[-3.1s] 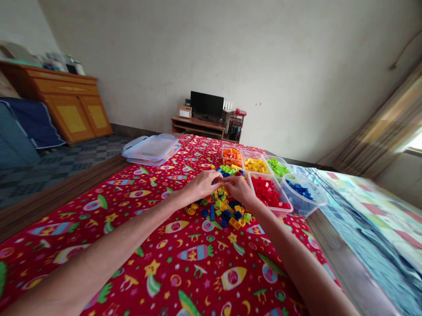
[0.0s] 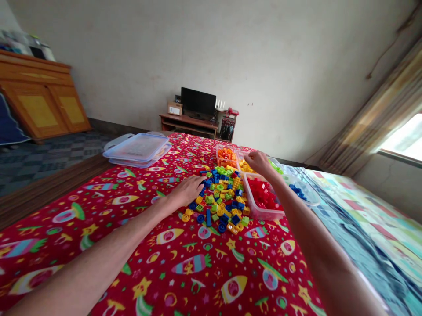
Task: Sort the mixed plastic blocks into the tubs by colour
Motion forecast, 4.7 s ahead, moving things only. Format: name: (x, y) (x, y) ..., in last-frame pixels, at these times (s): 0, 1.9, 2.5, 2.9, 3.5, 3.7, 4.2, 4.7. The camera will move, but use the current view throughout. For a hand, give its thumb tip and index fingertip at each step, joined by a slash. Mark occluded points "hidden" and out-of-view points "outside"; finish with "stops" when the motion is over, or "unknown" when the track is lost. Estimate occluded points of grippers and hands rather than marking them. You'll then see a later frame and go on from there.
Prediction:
lime green block: hidden (214, 178) (214, 176) (224, 178) (278, 160) hidden hidden hidden
right hand: (247, 157)/(247, 164) (220, 172)/(217, 174) (218, 182)/(212, 181) (229, 186)/(224, 183) (279, 164)/(278, 162) (275, 160)/(274, 159) (231, 177)/(225, 178) (228, 186)/(221, 186)

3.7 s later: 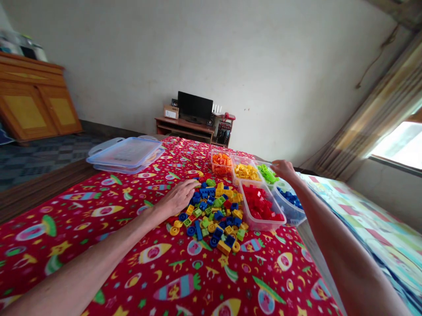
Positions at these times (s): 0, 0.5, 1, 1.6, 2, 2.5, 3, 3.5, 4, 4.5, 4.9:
bunch of lime green blocks: hidden hidden hidden (200, 182) (200, 178) (217, 186) (214, 188) (251, 170) (269, 173) hidden hidden
left hand: (195, 189)/(202, 186) (194, 190)/(200, 186) (195, 189)/(201, 189) (197, 183)/(200, 176) (201, 179)/(202, 172) (213, 185)/(211, 175) (213, 190)/(212, 185) (206, 182)/(206, 185) (202, 182)/(205, 185) (198, 183)/(202, 184) (197, 195)/(203, 190)
right hand: (271, 166)/(270, 165) (225, 185)/(219, 185) (222, 195)/(215, 193) (221, 200)/(218, 196) (217, 201)/(216, 196) (214, 192)/(212, 184) (208, 195)/(206, 192) (247, 172)/(247, 176) (271, 161)/(271, 161) (237, 173)/(233, 179) (220, 184)/(216, 190)

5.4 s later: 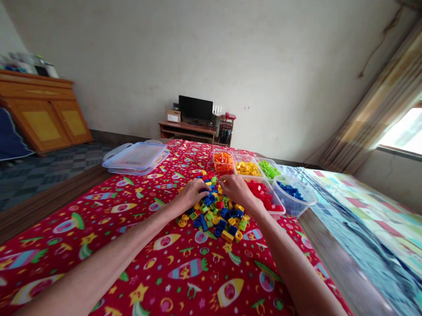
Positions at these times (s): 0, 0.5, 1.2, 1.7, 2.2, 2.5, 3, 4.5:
bunch of blue blocks: (209, 185) (215, 183) (214, 181) (216, 180) (215, 178) (228, 172) (271, 157) hidden
left hand: (209, 192)/(210, 192) (211, 177)/(211, 173) (203, 196)/(206, 193) (212, 189)/(210, 188) (215, 181)/(208, 192) (215, 182)/(209, 192) (212, 183)/(209, 190) (204, 189)/(207, 191)
right hand: (221, 182)/(219, 187) (214, 190)/(209, 178) (219, 185)/(217, 183) (217, 183)/(216, 182) (213, 186)/(209, 183) (226, 177)/(225, 177) (269, 162)/(266, 161) (279, 156)/(271, 157)

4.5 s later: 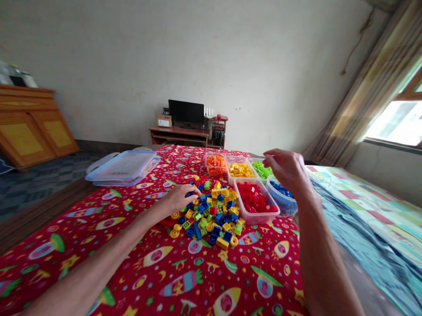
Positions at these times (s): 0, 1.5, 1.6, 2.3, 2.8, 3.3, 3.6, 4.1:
small blue block: hidden hidden hidden (195, 184) (213, 188) hidden hidden hidden
left hand: (197, 196)/(200, 197) (189, 208)/(195, 207) (190, 208)/(194, 207) (195, 191)/(198, 186) (208, 187)/(209, 178) (185, 186)/(189, 181) (187, 187)/(188, 183) (242, 237)/(249, 230)
right hand: (268, 157)/(262, 158) (208, 188)/(208, 188) (207, 188)/(207, 188) (209, 184)/(208, 187) (212, 180)/(215, 186) (290, 165)/(288, 168) (284, 165)/(281, 168) (262, 162)/(257, 168)

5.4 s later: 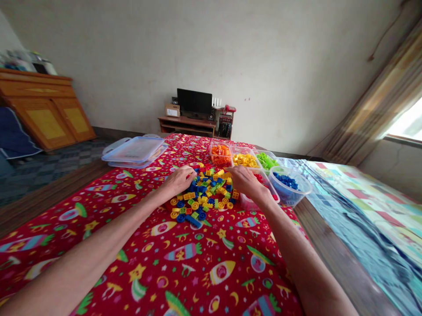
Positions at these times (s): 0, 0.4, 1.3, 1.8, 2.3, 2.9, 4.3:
bunch of yellow blocks: (226, 176) (226, 176) (217, 178) (223, 170) (243, 159) hidden hidden
left hand: (197, 173)/(196, 179) (190, 172)/(191, 177) (184, 171)/(189, 176) (185, 172)/(190, 177) (185, 172)/(189, 178) (184, 172)/(189, 170) (193, 178)/(196, 177)
right hand: (236, 177)/(227, 175) (233, 171)/(226, 167) (223, 182)/(219, 178) (227, 174)/(224, 173) (244, 152)/(248, 147) (203, 168)/(202, 164) unknown

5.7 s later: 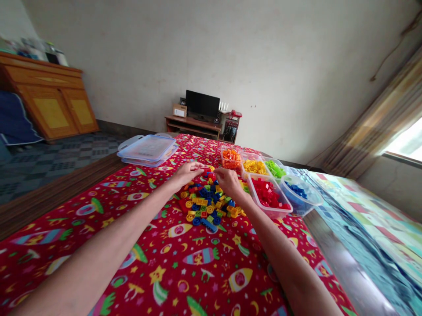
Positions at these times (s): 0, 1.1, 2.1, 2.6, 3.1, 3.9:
left hand: (207, 171)/(205, 169) (222, 174)/(220, 171) (205, 177)/(207, 176) (203, 171)/(200, 177) (192, 194)/(193, 193) (213, 175)/(209, 179)
right hand: (217, 175)/(212, 173) (214, 179)/(214, 179) (237, 173)/(233, 174) (230, 177)/(227, 179) (228, 178)/(226, 181) (218, 175)/(218, 171)

